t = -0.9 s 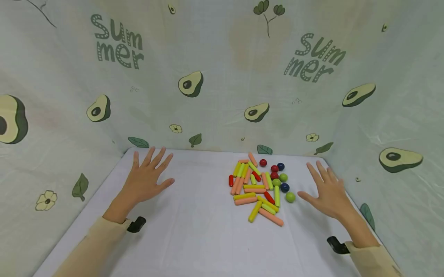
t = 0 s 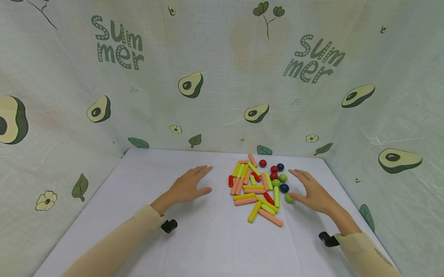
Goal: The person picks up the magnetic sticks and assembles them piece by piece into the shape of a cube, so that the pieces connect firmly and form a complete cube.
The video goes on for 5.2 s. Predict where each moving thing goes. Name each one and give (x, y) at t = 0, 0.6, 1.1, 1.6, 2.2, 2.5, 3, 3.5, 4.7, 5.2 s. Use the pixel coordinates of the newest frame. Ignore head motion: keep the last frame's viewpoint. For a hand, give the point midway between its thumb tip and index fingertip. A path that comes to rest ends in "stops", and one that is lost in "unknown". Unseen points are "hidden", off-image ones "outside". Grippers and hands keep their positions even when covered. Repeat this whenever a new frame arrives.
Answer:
pink magnetic stick: (235, 186) (235, 186) (235, 186) (233, 184) (226, 189) (220, 194) (213, 198) (211, 199) (212, 203) (208, 212)
green magnetic ball: (289, 198) (289, 198) (289, 198) (290, 198) (290, 198) (289, 197) (256, 198) (231, 203) (225, 198) (219, 198)
left hand: (212, 180) (231, 186) (238, 189) (235, 188) (226, 191) (221, 196) (213, 200) (212, 201) (211, 208) (217, 200)
right hand: (292, 185) (289, 190) (287, 193) (289, 199) (290, 201) (289, 199) (255, 201) (230, 206) (225, 201) (221, 201)

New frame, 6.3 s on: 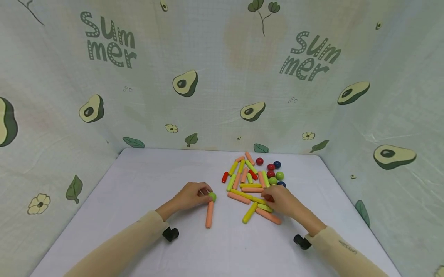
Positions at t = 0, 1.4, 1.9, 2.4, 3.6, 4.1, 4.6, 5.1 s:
yellow magnetic stick: (257, 199) (259, 199) (260, 199) (261, 193) (221, 199) stops
right hand: (264, 204) (260, 201) (257, 201) (258, 195) (219, 201) (218, 200) (221, 201) (231, 193)

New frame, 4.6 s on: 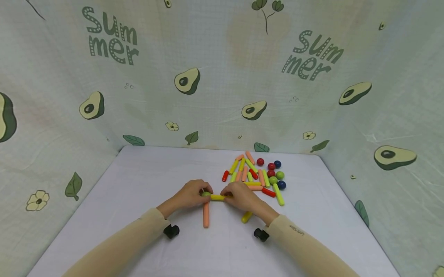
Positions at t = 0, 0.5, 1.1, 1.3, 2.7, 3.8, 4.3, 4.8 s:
pink magnetic stick: (206, 214) (206, 215) (204, 215) (203, 215) (200, 216) (214, 225) stops
green magnetic ball: (206, 195) (204, 195) (202, 195) (202, 195) (199, 197) (198, 215) (197, 218) (197, 222)
yellow magnetic stick: (220, 198) (220, 196) (217, 196) (217, 196) (216, 197) (209, 201) (207, 204) (204, 205)
dark blue magnetic ball: (282, 185) (282, 185) (282, 184) (282, 184) (231, 195) (218, 189) (216, 189) (211, 190)
pink magnetic stick: (239, 196) (239, 196) (239, 196) (239, 196) (239, 196) hidden hidden (229, 187)
right hand: (222, 200) (232, 192) (284, 186) (284, 186) (230, 198) (221, 191) (218, 192) (228, 189)

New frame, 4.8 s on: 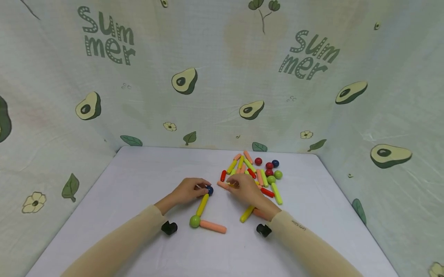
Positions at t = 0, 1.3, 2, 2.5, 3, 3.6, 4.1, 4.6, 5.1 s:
dark blue magnetic ball: (210, 190) (206, 192) (204, 191) (201, 189) stops
pink magnetic stick: (227, 187) (223, 192) (219, 193) (217, 192) stops
green magnetic ball: (278, 175) (278, 175) (278, 175) (278, 175) (279, 175) (280, 174) (250, 181) (230, 189) (229, 192)
right hand: (226, 188) (225, 194) (223, 194) (227, 192) (272, 173) (281, 176) (250, 183) (230, 191) (228, 193)

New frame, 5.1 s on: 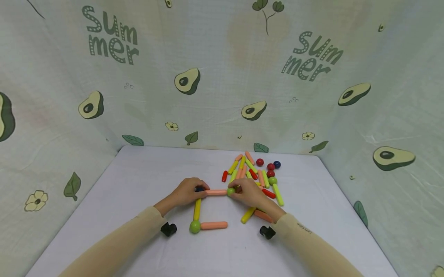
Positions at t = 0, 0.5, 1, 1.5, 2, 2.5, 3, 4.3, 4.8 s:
dark blue magnetic ball: (277, 165) (277, 165) (277, 165) (277, 165) (282, 166) (277, 166) (275, 169) (233, 217) (233, 221)
left hand: (208, 195) (209, 194) (210, 194) (210, 194) (210, 193) (212, 192) (219, 227) stops
right hand: (230, 193) (254, 179) (280, 165) (279, 167) (284, 168) (278, 168) (275, 170) (233, 221) (234, 223)

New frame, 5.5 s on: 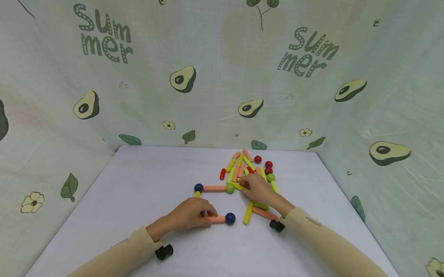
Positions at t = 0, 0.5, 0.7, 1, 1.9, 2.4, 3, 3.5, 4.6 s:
yellow magnetic stick: (239, 187) (242, 187) (239, 190) (240, 198) (231, 201) (228, 200) stops
left hand: (215, 224) (214, 225) (214, 225) (215, 224) (216, 223) (215, 223) (203, 196) (197, 189) (196, 189)
right hand: (240, 190) (243, 190) (243, 193) (240, 199) (231, 200) (228, 200) (228, 200) (230, 194) (220, 176)

